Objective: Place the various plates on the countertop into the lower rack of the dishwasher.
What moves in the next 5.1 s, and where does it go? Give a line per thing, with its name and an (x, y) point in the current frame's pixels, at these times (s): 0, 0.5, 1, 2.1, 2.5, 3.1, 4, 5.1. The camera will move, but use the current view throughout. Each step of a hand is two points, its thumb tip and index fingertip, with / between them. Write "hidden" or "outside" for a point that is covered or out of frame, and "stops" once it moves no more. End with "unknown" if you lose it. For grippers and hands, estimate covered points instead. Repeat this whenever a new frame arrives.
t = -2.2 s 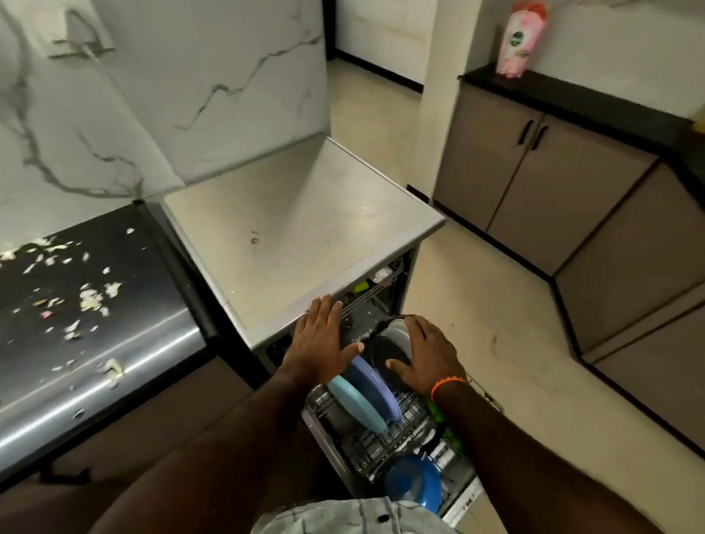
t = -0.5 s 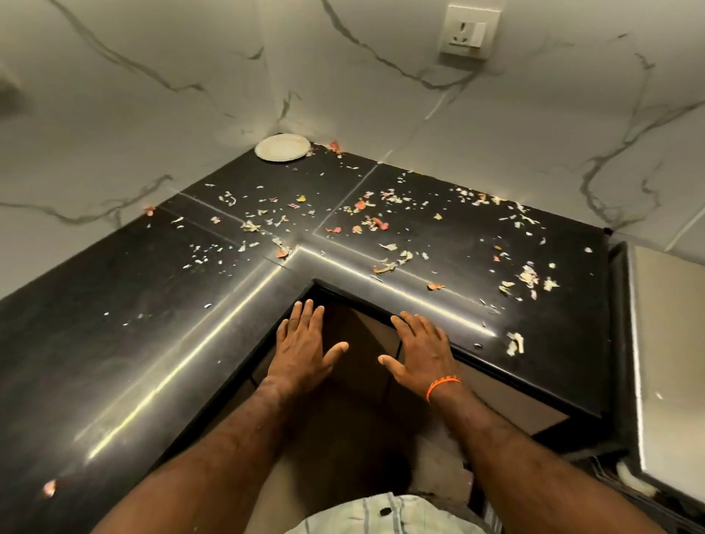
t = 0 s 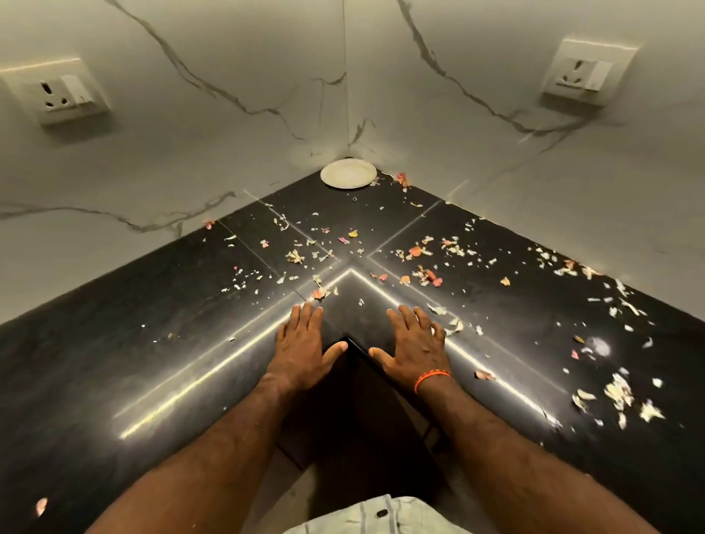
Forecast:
small cream round plate: (348, 173) (348, 173) (348, 173) (346, 170) (347, 171) (354, 181) (399, 217) (455, 294)
left hand: (344, 339)/(315, 304) (346, 281)/(320, 255) (331, 216)/(314, 201) (334, 184)/(319, 168) (332, 187)/(323, 174) (329, 192)/(325, 183) (365, 210)/(363, 206) (419, 260)/(431, 246)
right hand: (371, 349)/(391, 309) (380, 294)/(395, 265) (366, 220)/(381, 201) (354, 188)/(366, 173) (359, 190)/(371, 180) (366, 212)/(376, 201) (435, 223)/(440, 205) (511, 309)/(511, 302)

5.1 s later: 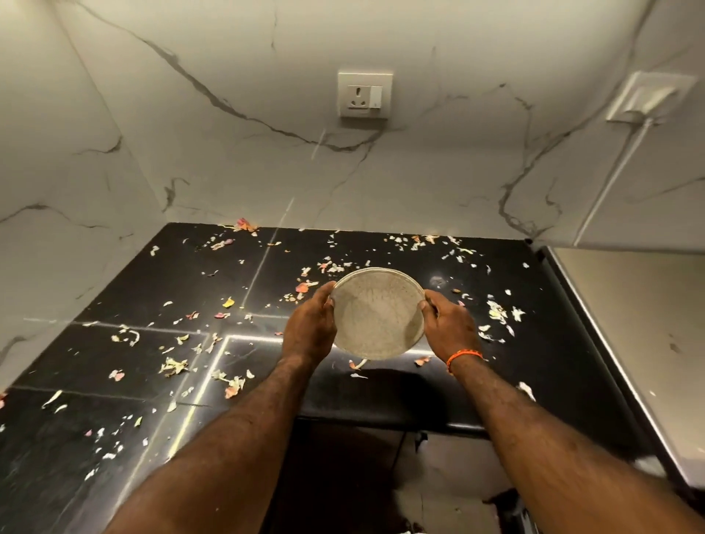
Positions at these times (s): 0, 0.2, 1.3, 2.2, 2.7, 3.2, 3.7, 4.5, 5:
small cream round plate: (377, 313) (411, 330) outside outside outside outside outside outside outside
left hand: (332, 299)/(333, 281) (366, 307)/(369, 289) outside outside outside outside outside outside outside
right hand: (425, 301)/(420, 294) (462, 323)/(459, 313) outside outside outside outside outside outside outside

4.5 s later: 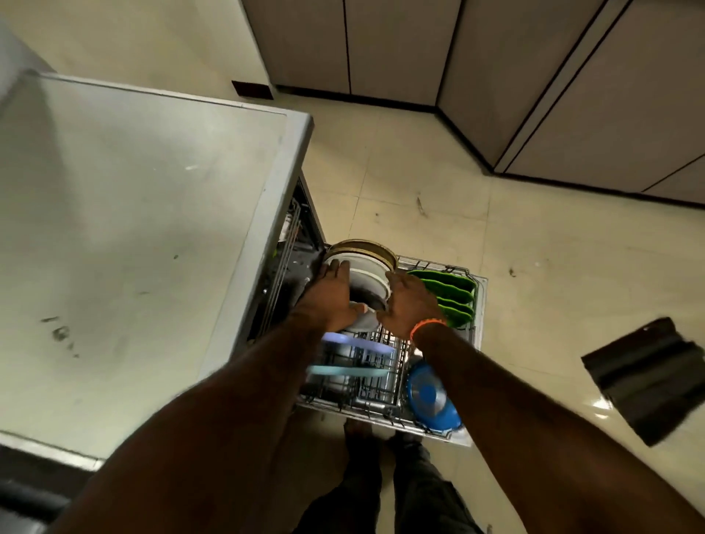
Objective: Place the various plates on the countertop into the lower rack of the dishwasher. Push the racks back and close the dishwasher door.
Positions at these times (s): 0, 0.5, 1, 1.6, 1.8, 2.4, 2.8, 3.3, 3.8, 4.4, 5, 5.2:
lower wire dishwasher rack: (391, 347) (391, 347) (391, 347) (391, 347) (391, 347) (391, 347) (391, 347) (391, 347) (391, 347) (391, 347) (391, 347) (350, 322)
left hand: (364, 305)/(343, 258) (376, 345)/(350, 284) (393, 355)/(354, 293) (450, 381)/(377, 353) (455, 408)/(377, 392) (544, 490)/(460, 498) (577, 455)/(497, 474) (569, 381)/(507, 401) (516, 389)/(473, 396) (466, 386)/(446, 364) (458, 386)/(439, 361) (414, 375)/(399, 351)
right hand: (377, 313)/(389, 271) (411, 354)/(428, 297) (430, 361)/(436, 294) (482, 359)/(450, 297) (484, 376)/(443, 315) (553, 418)/(502, 374) (580, 384)/(527, 346) (567, 328)/(518, 312) (520, 336)/(484, 333) (473, 334)/(461, 340) (466, 330)/(458, 339) (424, 322)/(416, 327)

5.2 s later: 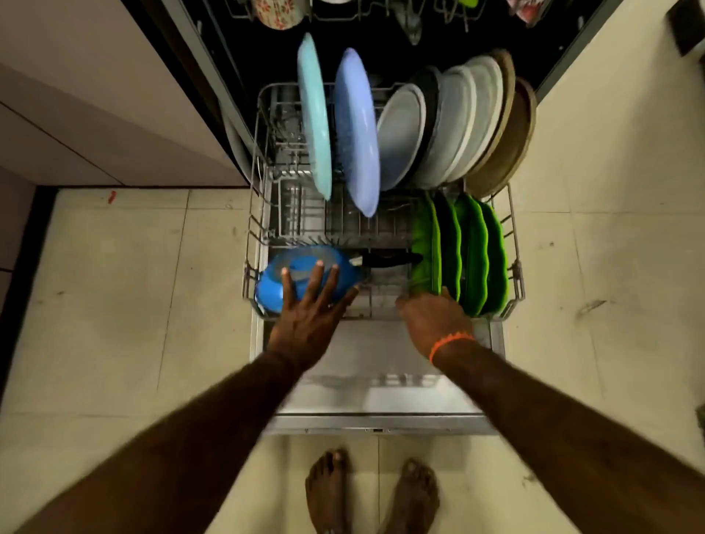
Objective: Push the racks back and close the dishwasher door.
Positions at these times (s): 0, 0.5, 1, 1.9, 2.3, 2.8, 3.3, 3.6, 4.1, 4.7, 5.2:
lower wire dishwasher rack: (382, 209) (380, 144) (374, 118) (376, 123) (376, 123) (376, 123) (376, 123) (376, 123) (376, 123) hidden hidden
stainless steel dishwasher door: (377, 369) (377, 369) (377, 369) (377, 369) (377, 369) (377, 369) (377, 284) (379, 287) (390, 292) (422, 75) outside
left hand: (322, 313)/(356, 279) (323, 193)/(343, 163) (312, 152)/(330, 113) (335, 188)/(327, 124) (344, 290)/(327, 234) (355, 427)/(339, 371) (355, 455)/(343, 386) (354, 459)/(343, 389) (328, 459)/(331, 358) outside outside
right hand: (415, 313)/(402, 306) (410, 189)/(402, 182) (412, 142)/(399, 110) (412, 163)/(414, 114) (421, 294)/(426, 245) (422, 416)/(454, 392) (427, 404)/(431, 410) (436, 411)/(441, 421) (539, 372)/(518, 409) outside outside

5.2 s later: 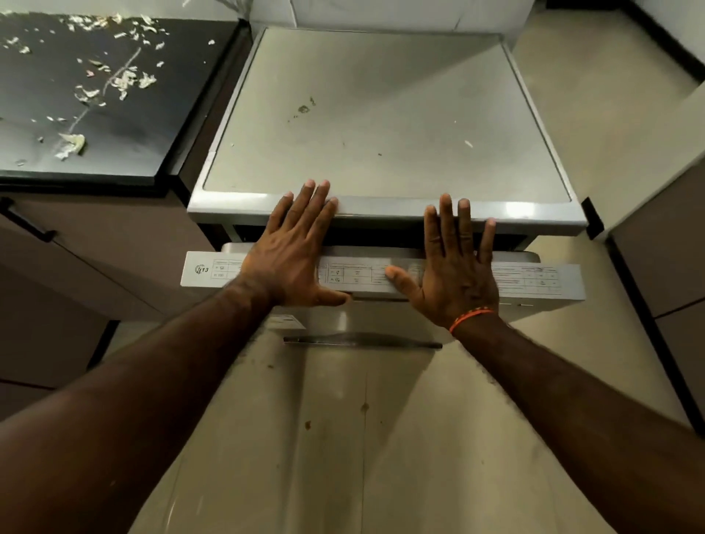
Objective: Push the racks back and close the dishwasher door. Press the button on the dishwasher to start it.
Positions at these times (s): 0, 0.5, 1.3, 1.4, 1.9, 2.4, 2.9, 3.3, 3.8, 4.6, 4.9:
stainless steel dishwasher door: (374, 297) (374, 283) (377, 289) (374, 290) (375, 282) stops
left hand: (351, 296)/(331, 195) (340, 240)/(333, 198) (324, 221)/(338, 198) (320, 221)/(344, 183) (323, 219)/(349, 176) (356, 243)/(339, 155) (358, 147)/(310, 89) (344, 90)/(294, 40) (296, 5)/outside outside outside
right hand: (392, 268)/(438, 207) (406, 243)/(427, 207) (415, 230)/(426, 209) (421, 225)/(425, 205) (419, 223)/(423, 202) (384, 221)/(415, 170) (373, 155)/(401, 115) (365, 102)/(383, 62) (332, 11)/outside outside outside

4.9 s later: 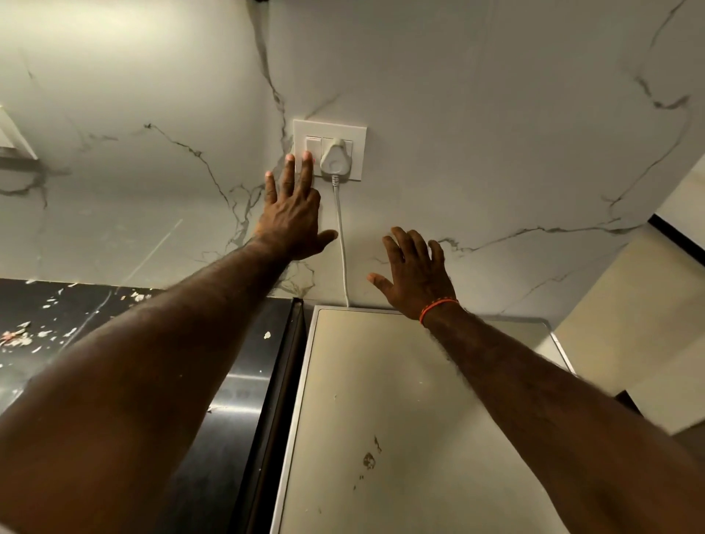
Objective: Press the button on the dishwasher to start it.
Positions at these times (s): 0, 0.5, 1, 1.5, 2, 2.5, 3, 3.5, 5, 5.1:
left hand: (334, 233)/(309, 203) (333, 280)/(320, 240) (346, 371)/(331, 313) (350, 532)/(324, 456) outside outside outside outside outside outside
right hand: (374, 275)/(391, 240) (390, 291)/(410, 254) (407, 366)/(429, 325) (420, 490)/(437, 427) outside outside outside outside outside outside

